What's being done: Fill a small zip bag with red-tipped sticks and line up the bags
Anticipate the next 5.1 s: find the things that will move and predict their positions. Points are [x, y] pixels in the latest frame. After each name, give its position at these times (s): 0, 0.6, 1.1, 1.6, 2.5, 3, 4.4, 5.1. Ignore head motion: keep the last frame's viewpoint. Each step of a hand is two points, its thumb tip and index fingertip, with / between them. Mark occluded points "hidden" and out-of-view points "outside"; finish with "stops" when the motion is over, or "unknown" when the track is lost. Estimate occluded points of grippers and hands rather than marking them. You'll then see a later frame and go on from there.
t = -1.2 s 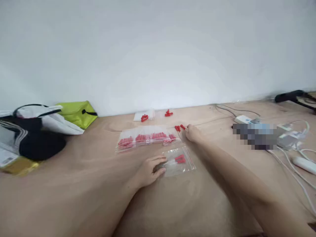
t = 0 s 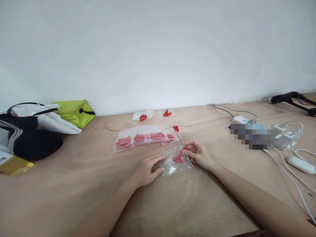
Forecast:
red-tipped dropper stick: [182, 152] [176, 156] hidden hidden hidden hidden hidden hidden
red-tipped dropper stick: [179, 131] [179, 131] [178, 130] [183, 135] [195, 147] [182, 158] hidden hidden
red-tipped dropper stick: [176, 131] [176, 131] [176, 131] [176, 131] [176, 131] [176, 131] [197, 143] [186, 152]
right hand: [184, 152]/[186, 148] [179, 151]/[181, 153] [178, 132]/[179, 132] unknown

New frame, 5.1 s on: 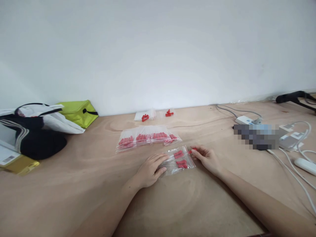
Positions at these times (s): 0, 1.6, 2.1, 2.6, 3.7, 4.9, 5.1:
small zip bag of red-tipped sticks: [178, 161] [177, 161] [191, 157] [193, 135] [185, 134] stops
left hand: [165, 168]/[170, 158] [164, 168]/[172, 162] [165, 169]/[169, 157] [178, 166]/[182, 159] [180, 143]/[181, 142] [179, 141]/[180, 141] [177, 141]/[180, 141]
right hand: [192, 151]/[191, 149] [184, 147]/[186, 149] [199, 146]/[203, 146] [199, 136]/[206, 135] [194, 140]/[192, 140] [183, 142]/[180, 141] [182, 141]/[180, 141]

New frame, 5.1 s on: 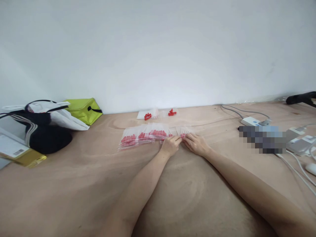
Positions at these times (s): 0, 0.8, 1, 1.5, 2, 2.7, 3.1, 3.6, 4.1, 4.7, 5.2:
small zip bag of red-tipped sticks: [186, 133] [187, 134] [188, 134] [193, 132] [198, 130] stops
left hand: [179, 141]/[182, 141] [179, 141]/[183, 143] [180, 142]/[183, 143] [177, 144]/[177, 138] [159, 144]/[166, 135] [168, 144]/[170, 143] [167, 141]/[168, 142] [168, 141]/[167, 142] [166, 140]/[168, 143] stops
right hand: [184, 141]/[182, 140] [197, 139]/[197, 139] [201, 139]/[202, 140] [199, 135]/[199, 137] [178, 143]/[177, 140] [184, 139]/[185, 140] [185, 139]/[184, 139] [177, 140]/[176, 140] [174, 140]/[174, 141] [175, 139]/[174, 140] [178, 138]/[177, 139]

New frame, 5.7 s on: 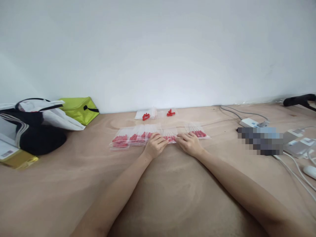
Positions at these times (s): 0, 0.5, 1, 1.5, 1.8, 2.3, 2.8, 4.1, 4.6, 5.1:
small zip bag of red-tipped sticks: [170, 136] [193, 131] [195, 130] [195, 130] [195, 130] [195, 130] [195, 130] [195, 130] [195, 130] hidden
small zip bag of red-tipped sticks: hidden [158, 135] [169, 135] [168, 137] [169, 137] [169, 136] [169, 136] [170, 135] [172, 131] [189, 133]
left hand: [168, 143]/[169, 144] [156, 140]/[160, 138] [172, 143]/[175, 141] [159, 144]/[161, 144] [163, 145]/[164, 142] [161, 144]/[164, 143] [162, 143]/[164, 143] [162, 143]/[163, 144] [159, 144]/[158, 133] [155, 144]/[154, 137]
right hand: [178, 142]/[175, 140] [205, 133]/[200, 133] [179, 144]/[177, 140] [178, 141]/[176, 141] [179, 140]/[178, 141] [180, 141]/[178, 142] [173, 143]/[171, 141] [183, 138]/[182, 139] [180, 133]/[177, 135] [200, 141]/[198, 136]

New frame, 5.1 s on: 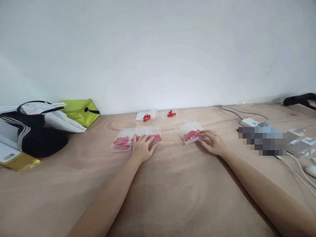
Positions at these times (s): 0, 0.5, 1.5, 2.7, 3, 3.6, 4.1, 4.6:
small zip bag of red-tipped sticks: [154, 136] [163, 135] [165, 136] [163, 136] [164, 136] [167, 135] [182, 132] [180, 133]
small zip bag of red-tipped sticks: hidden hidden [140, 135] [140, 135] [140, 135] [140, 135] [142, 135] [151, 138]
left hand: [156, 145]/[155, 138] [161, 144]/[166, 140] [157, 143]/[158, 144] [168, 144]/[168, 145] [165, 143]/[166, 143] [159, 143]/[158, 145] [155, 146]/[150, 137] [157, 150]/[154, 138]
right hand: [201, 141]/[199, 137] [173, 144]/[172, 139] [175, 142]/[175, 143] [171, 143]/[170, 144] [174, 141]/[172, 142] [181, 140]/[176, 142] [190, 137]/[189, 138] [179, 142]/[181, 141]

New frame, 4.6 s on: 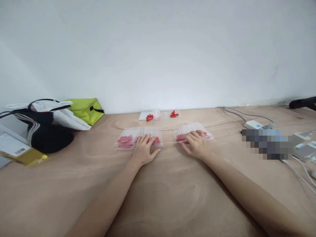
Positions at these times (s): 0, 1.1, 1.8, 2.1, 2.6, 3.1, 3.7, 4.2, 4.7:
small zip bag of red-tipped sticks: [154, 137] [162, 138] [162, 137] [162, 137] [162, 137] [163, 136] [163, 136] [164, 136] [181, 133]
left hand: [159, 150]/[157, 138] [161, 145]/[161, 141] [167, 146]/[168, 145] [166, 146]/[166, 146] [166, 145]/[167, 146] [163, 144]/[166, 144] [162, 144]/[164, 143] [157, 141]/[154, 144] [151, 147]/[147, 138]
right hand: [182, 142]/[183, 141] [171, 146]/[169, 146] [172, 144]/[172, 145] [171, 143]/[170, 144] [169, 144]/[167, 144] [170, 142]/[167, 143] [171, 142]/[166, 142] [174, 139]/[174, 142] [192, 138]/[188, 140]

